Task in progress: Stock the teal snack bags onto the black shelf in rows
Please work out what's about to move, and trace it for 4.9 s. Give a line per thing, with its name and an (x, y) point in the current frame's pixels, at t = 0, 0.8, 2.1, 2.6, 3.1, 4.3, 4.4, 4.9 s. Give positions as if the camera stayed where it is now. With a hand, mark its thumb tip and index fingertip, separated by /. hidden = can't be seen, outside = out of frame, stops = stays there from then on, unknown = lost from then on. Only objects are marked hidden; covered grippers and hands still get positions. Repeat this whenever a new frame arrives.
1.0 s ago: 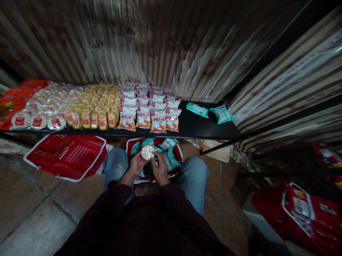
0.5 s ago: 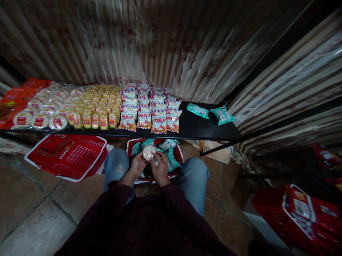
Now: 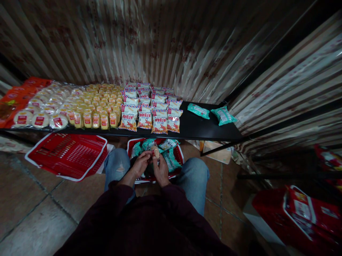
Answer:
round white wrapped cake with red label: (155, 151) (149, 148) (99, 139) (79, 134) (63, 127) (61, 118) stops
left hand: (150, 156)/(151, 153) (146, 152)/(145, 146) (106, 142)/(95, 135) (85, 138)/(72, 131) (69, 128)/(55, 124) (67, 119)/(53, 113) stops
right hand: (155, 158)/(154, 152) (151, 154)/(152, 148) (100, 148)/(100, 143) (82, 150)/(84, 142) (75, 139)/(74, 138) (68, 129)/(68, 134) (70, 130)/(69, 135) (72, 133)/(71, 139)

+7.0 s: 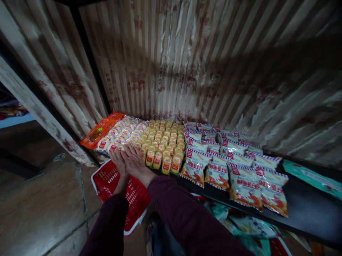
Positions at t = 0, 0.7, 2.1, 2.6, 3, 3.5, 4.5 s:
right hand: (123, 160)/(119, 152) (135, 159)/(134, 150) (135, 154)/(134, 145) (135, 154)/(134, 145) (135, 153)/(134, 145) (135, 153)/(135, 145) (134, 161)/(134, 150)

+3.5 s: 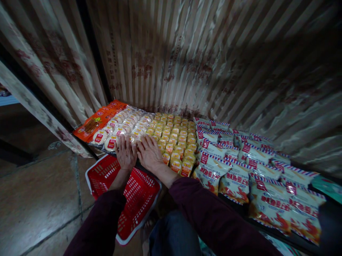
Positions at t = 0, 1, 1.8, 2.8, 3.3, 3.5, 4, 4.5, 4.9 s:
left hand: (134, 145)/(127, 136) (129, 150)/(121, 142) (135, 146)/(127, 136) (130, 153)/(121, 143) (131, 159)/(123, 149) (142, 165)/(135, 152) (225, 254)/(226, 239) (225, 249)/(215, 221) (226, 242)/(220, 225)
right hand: (138, 152)/(138, 142) (137, 163)/(137, 149) (144, 161)/(142, 149) (153, 182)/(150, 166) (213, 239)/(204, 215) outside/(222, 235) outside outside/(241, 249) (232, 250)/(232, 225)

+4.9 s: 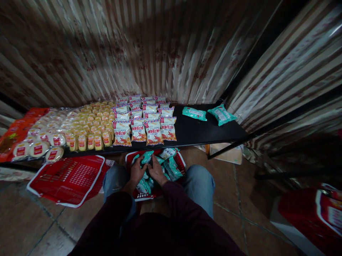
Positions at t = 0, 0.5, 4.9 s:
teal snack bag: (146, 157) (145, 161) (150, 169)
left hand: (146, 164)/(144, 158) (140, 163)/(140, 160) (146, 173)/(143, 169)
right hand: (149, 165)/(151, 154) (152, 167)/(150, 156) (153, 170)/(156, 164)

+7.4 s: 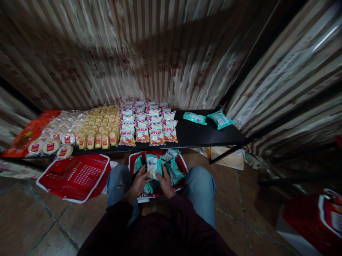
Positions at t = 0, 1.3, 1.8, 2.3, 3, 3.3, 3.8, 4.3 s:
teal snack bag: (153, 166) (150, 166) (150, 167) (147, 162) (146, 162) (148, 167) (161, 170) (161, 167)
left hand: (149, 172)/(148, 165) (149, 169)/(148, 167) (147, 167)/(147, 166) (145, 162)/(145, 162) (144, 162)/(145, 163) (143, 168)/(142, 166) (145, 182)/(145, 175) (150, 189)/(151, 184)
right hand: (157, 172)/(158, 163) (154, 170)/(153, 165) (153, 170)/(153, 164) (151, 166)/(151, 160) (151, 165)/(149, 161) (152, 170)/(152, 167) (163, 177)/(166, 169) (164, 173)/(166, 166)

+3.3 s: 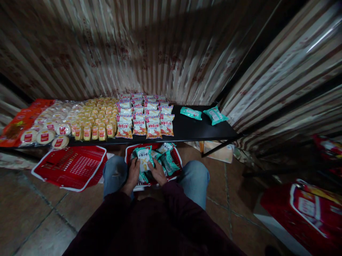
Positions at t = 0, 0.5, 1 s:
teal snack bag: (144, 159) (156, 161) (157, 159)
left hand: (140, 160)/(139, 158) (142, 172)/(141, 166) (146, 178)/(147, 174)
right hand: (148, 162)/(148, 158) (158, 168)/(161, 160) (160, 164)/(162, 158)

